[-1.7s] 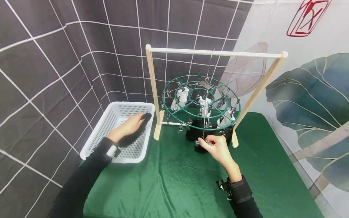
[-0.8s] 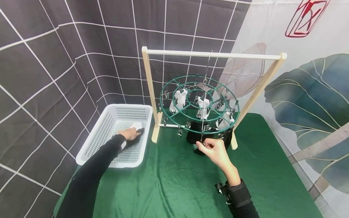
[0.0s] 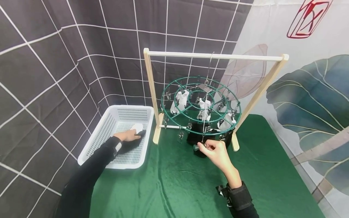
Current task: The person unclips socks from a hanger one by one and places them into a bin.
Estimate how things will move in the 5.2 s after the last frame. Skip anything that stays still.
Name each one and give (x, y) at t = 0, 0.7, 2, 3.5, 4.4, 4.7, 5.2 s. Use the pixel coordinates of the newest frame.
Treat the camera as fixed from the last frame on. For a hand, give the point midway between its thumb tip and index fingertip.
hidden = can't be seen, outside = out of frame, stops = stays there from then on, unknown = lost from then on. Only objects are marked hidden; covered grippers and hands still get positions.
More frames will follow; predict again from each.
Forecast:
black sock: (132, 143) (124, 145) stops
black sock: (202, 150) (202, 150) (202, 150) (188, 152) (185, 153) (184, 153) (176, 154)
left hand: (140, 137) (154, 112) (183, 125) (192, 143) (189, 148) (189, 146) (182, 148)
right hand: (207, 150) (206, 150) (207, 131) (202, 136) (206, 138) (206, 138) (209, 138)

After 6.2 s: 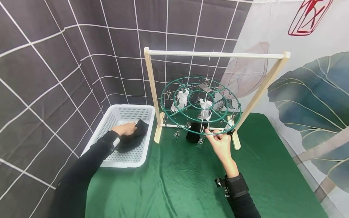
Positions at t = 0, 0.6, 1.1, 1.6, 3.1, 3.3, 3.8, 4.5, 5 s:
black sock: (194, 133) (194, 133) (194, 133) (194, 133) (194, 133) (194, 133) (191, 138) (190, 138) (175, 146)
left hand: (138, 129) (136, 129) (135, 130) (142, 117) (181, 122) (171, 116) (191, 132) (189, 138) (178, 140)
right hand: (214, 137) (214, 137) (215, 136) (213, 137) (200, 118) (202, 121) (199, 121) (203, 121) (205, 122)

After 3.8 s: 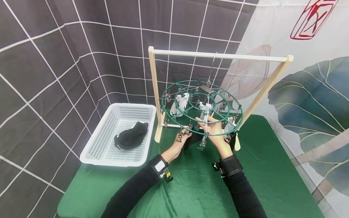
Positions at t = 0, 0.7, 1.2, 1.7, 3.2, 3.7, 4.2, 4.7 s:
black sock: (193, 138) (192, 138) (177, 146) (142, 135) (138, 134) (138, 135) (134, 136) (134, 136)
left hand: (192, 132) (190, 138) (179, 139) (151, 126) (136, 130) (137, 130) (144, 118) (180, 123)
right hand: (201, 122) (204, 121) (206, 123) stops

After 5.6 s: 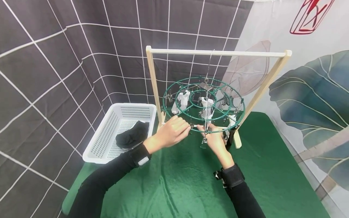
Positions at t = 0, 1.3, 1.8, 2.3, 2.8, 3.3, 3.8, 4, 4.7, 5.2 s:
black sock: (230, 139) (216, 150) (200, 155) (197, 148) (191, 147) (190, 159) (186, 160) (185, 156) (150, 136) (135, 132)
left hand: (190, 129) (181, 111) (197, 127) (189, 123) (169, 129) (189, 141) (190, 144) (189, 143) (163, 131) (141, 118)
right hand: (204, 130) (225, 138) (215, 143) (209, 144) (205, 145) (203, 144) (202, 145) (203, 144) (208, 144) (208, 145)

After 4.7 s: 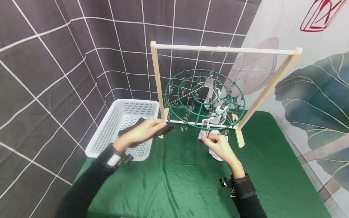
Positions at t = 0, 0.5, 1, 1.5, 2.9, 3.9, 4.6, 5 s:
black sock: (153, 133) (138, 128) (140, 129) (142, 129) (135, 131) stops
white sock: (215, 150) (215, 150) (215, 150) (215, 150) (215, 150) (208, 149) (190, 151) (183, 152)
left hand: (166, 128) (144, 115) (138, 118) (140, 121) (189, 123) (183, 115) (175, 108) (166, 112)
right hand: (211, 143) (211, 144) (211, 144) (212, 143) (208, 145) (213, 142) (207, 146) (202, 143)

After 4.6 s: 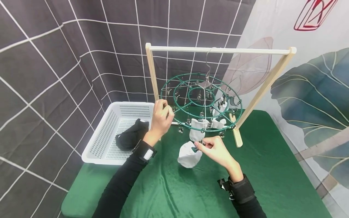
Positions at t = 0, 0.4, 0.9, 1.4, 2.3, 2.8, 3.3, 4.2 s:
white sock: (189, 155) (183, 155) (184, 152) (182, 153) (164, 134) (140, 128) (136, 134) (136, 135)
left hand: (172, 110) (163, 114) (183, 140) (185, 140) (167, 122) (146, 108) (140, 118) (140, 123)
right hand: (206, 147) (200, 145) (198, 143) (199, 144) (201, 144) (202, 145) (203, 145) (205, 144)

